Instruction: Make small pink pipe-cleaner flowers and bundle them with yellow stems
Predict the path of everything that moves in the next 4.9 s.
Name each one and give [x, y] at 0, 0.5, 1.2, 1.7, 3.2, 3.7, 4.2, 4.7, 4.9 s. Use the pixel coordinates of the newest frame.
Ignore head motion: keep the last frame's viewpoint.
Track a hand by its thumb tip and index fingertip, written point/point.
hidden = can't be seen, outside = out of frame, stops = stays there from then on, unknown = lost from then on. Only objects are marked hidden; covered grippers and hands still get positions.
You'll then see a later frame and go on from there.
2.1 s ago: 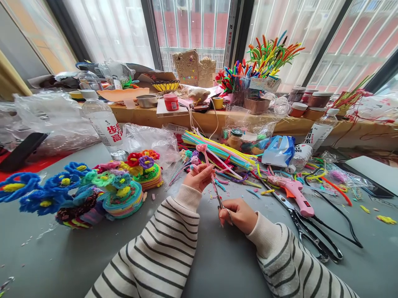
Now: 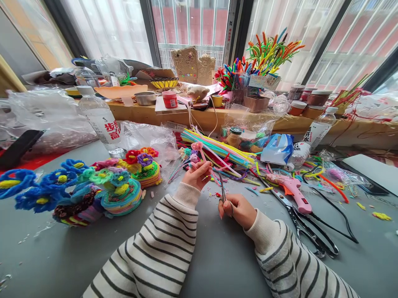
pink pipe-cleaner flower: [202, 154] [210, 157] [204, 155] [206, 156] [202, 155] [212, 159] [211, 152] stops
small metal scissors: [223, 194] [219, 197] [221, 194] [220, 196] [223, 195] [232, 187] [231, 185] [221, 198] [221, 198]
left hand: [210, 163]/[209, 164] [217, 169]/[215, 170] [212, 165]/[209, 167] [211, 166]/[211, 167] [211, 165]/[209, 165] [220, 172]/[217, 174] [219, 172]/[219, 171] [215, 168]/[216, 166] [216, 169]/[217, 168]
right hand: [224, 203]/[221, 219] [219, 207]/[219, 222] [216, 202]/[226, 219] [223, 205]/[221, 221] [218, 200]/[227, 216] [220, 193]/[219, 196] [224, 190]/[220, 200] [221, 209]/[220, 220] [219, 210]/[220, 221]

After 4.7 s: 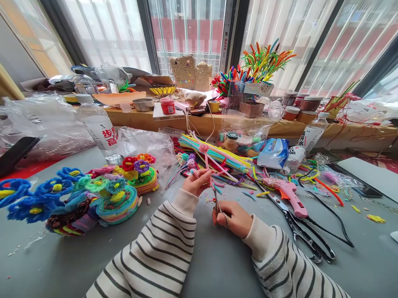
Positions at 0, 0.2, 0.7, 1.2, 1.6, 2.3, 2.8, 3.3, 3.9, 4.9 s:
pink pipe-cleaner flower: [206, 157] [207, 159] [205, 157] [202, 158] [204, 161] [198, 160] [201, 161] [205, 160] [201, 158] [205, 157]
right hand: [217, 215]/[217, 226] [216, 216]/[218, 228] [211, 213]/[222, 228] [215, 212]/[220, 222] [214, 217]/[219, 223] [210, 210]/[223, 224] [215, 215]/[219, 225] [212, 214]/[220, 224] [211, 208]/[225, 223] [212, 211]/[226, 223]

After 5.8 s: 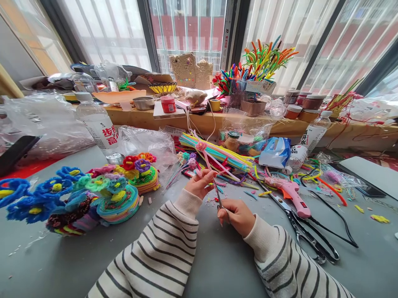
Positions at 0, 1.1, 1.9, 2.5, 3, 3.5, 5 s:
pink pipe-cleaner flower: [205, 156] [202, 155] [201, 155] [197, 156] [196, 158] [195, 158] [198, 155]
left hand: [215, 173]/[213, 173] [215, 172]/[209, 174] [214, 171]/[207, 178] [211, 169]/[204, 174] [212, 170]/[207, 171] [211, 170]/[207, 171] [211, 170]/[209, 167]
right hand: [218, 210]/[224, 226] [217, 214]/[220, 221] [210, 215]/[228, 223] [210, 217]/[221, 221] [218, 216]/[219, 230] [221, 211]/[220, 228] [220, 215]/[223, 232]

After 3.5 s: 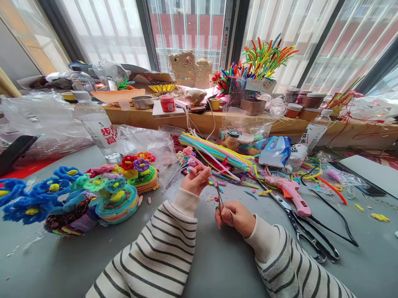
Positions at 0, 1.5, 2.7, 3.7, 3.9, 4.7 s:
pink pipe-cleaner flower: [194, 158] [197, 155] [208, 158] [210, 161] [209, 159] [197, 155]
left hand: [211, 170]/[206, 171] [210, 170]/[209, 167] [215, 173]/[218, 170] [216, 175]/[219, 171] [216, 174]/[219, 171] [209, 169]/[210, 166]
right hand: [221, 211]/[220, 228] [220, 215]/[222, 232] [225, 220]/[219, 234] [226, 219]/[218, 233] [226, 219]/[220, 233] [215, 211]/[223, 225]

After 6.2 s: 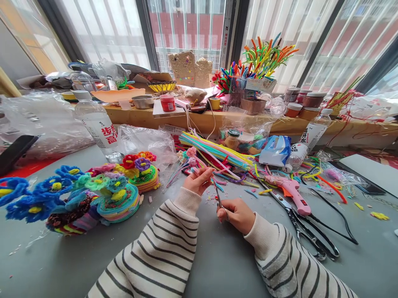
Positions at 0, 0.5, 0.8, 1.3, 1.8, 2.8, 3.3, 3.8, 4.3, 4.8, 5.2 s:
right hand: [215, 210]/[221, 222] [217, 212]/[222, 227] [213, 210]/[223, 223] [215, 213]/[222, 226] [214, 207]/[227, 222] [211, 213]/[224, 225] [210, 211]/[226, 224] [211, 218]/[222, 228] [211, 210]/[229, 223] [214, 209]/[225, 224] [219, 217]/[221, 229]

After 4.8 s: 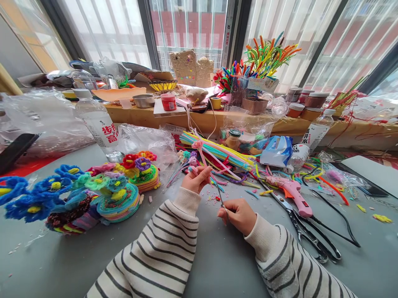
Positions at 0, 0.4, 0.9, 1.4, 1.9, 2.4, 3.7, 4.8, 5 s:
pink pipe-cleaner flower: [201, 153] [200, 153] [201, 153] [200, 154] [190, 158] [196, 157] [198, 157] [196, 157] [194, 158]
right hand: [215, 210]/[226, 225] [220, 218]/[222, 230] unknown

